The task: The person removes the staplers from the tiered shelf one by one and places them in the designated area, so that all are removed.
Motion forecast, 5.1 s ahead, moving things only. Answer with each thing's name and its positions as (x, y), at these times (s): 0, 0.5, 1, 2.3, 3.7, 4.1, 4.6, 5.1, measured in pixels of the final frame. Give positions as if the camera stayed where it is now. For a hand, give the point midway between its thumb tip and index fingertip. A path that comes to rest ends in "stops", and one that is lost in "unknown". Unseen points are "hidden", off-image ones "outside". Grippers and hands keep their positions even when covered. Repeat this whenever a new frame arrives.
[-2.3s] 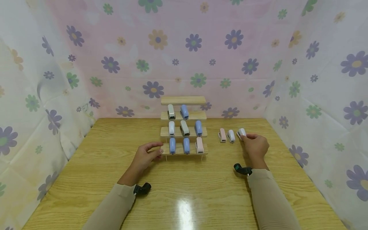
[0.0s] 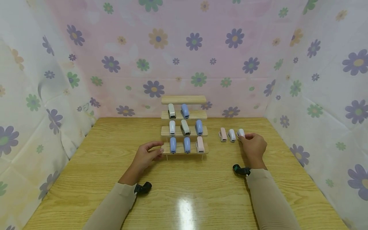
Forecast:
right hand: (246, 137) (246, 136) (247, 135) (239, 108) (218, 104) (208, 105) (198, 107) (191, 110)

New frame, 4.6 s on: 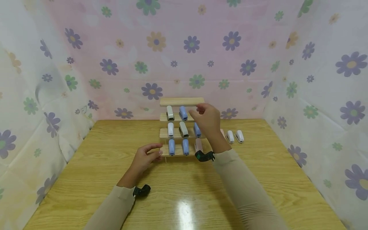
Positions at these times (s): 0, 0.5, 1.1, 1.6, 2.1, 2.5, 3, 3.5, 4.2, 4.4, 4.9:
blue mini stapler: (183, 113) (183, 113) (183, 112) (183, 112) (184, 112) (187, 112) (192, 113) (202, 115) (222, 114) (227, 115) (240, 119)
right hand: (196, 109) (189, 111) (184, 114) (185, 116) (187, 115) (189, 114) (196, 116) (207, 118) (227, 117) (233, 117) (245, 121)

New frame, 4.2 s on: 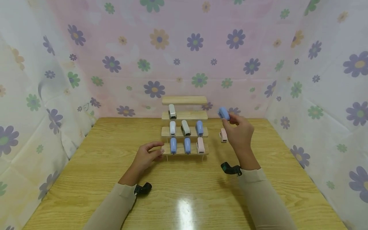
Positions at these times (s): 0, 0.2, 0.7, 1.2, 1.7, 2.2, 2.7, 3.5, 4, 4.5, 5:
blue mini stapler: (224, 114) (230, 114) (243, 118) (249, 124) (251, 129) (252, 132) (251, 134) stops
right hand: (229, 116) (235, 117) (248, 120) (255, 125) (257, 131) (258, 134) (256, 136) stops

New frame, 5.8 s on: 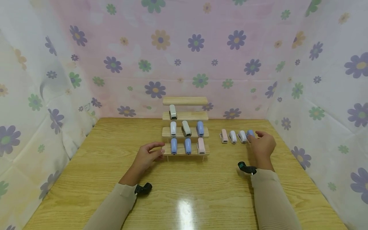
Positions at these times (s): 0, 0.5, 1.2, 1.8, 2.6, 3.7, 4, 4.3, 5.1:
right hand: (257, 133) (254, 127) (242, 111) (225, 106) (208, 104) (183, 106) (177, 109) (175, 111) (175, 113)

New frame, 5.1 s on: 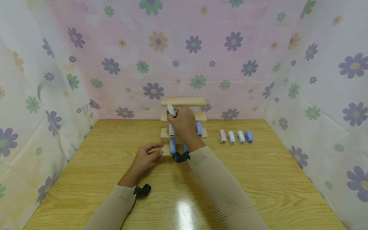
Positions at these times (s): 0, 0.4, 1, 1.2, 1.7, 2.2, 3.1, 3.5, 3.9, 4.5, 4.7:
pale green mini stapler: (171, 111) (173, 108) (187, 105) (193, 107) (211, 107) (231, 110) (261, 123) (260, 131) (259, 134) stops
right hand: (173, 114) (177, 109) (190, 107) (196, 108) (215, 108) (236, 112) (266, 123) (268, 132) (267, 135) stops

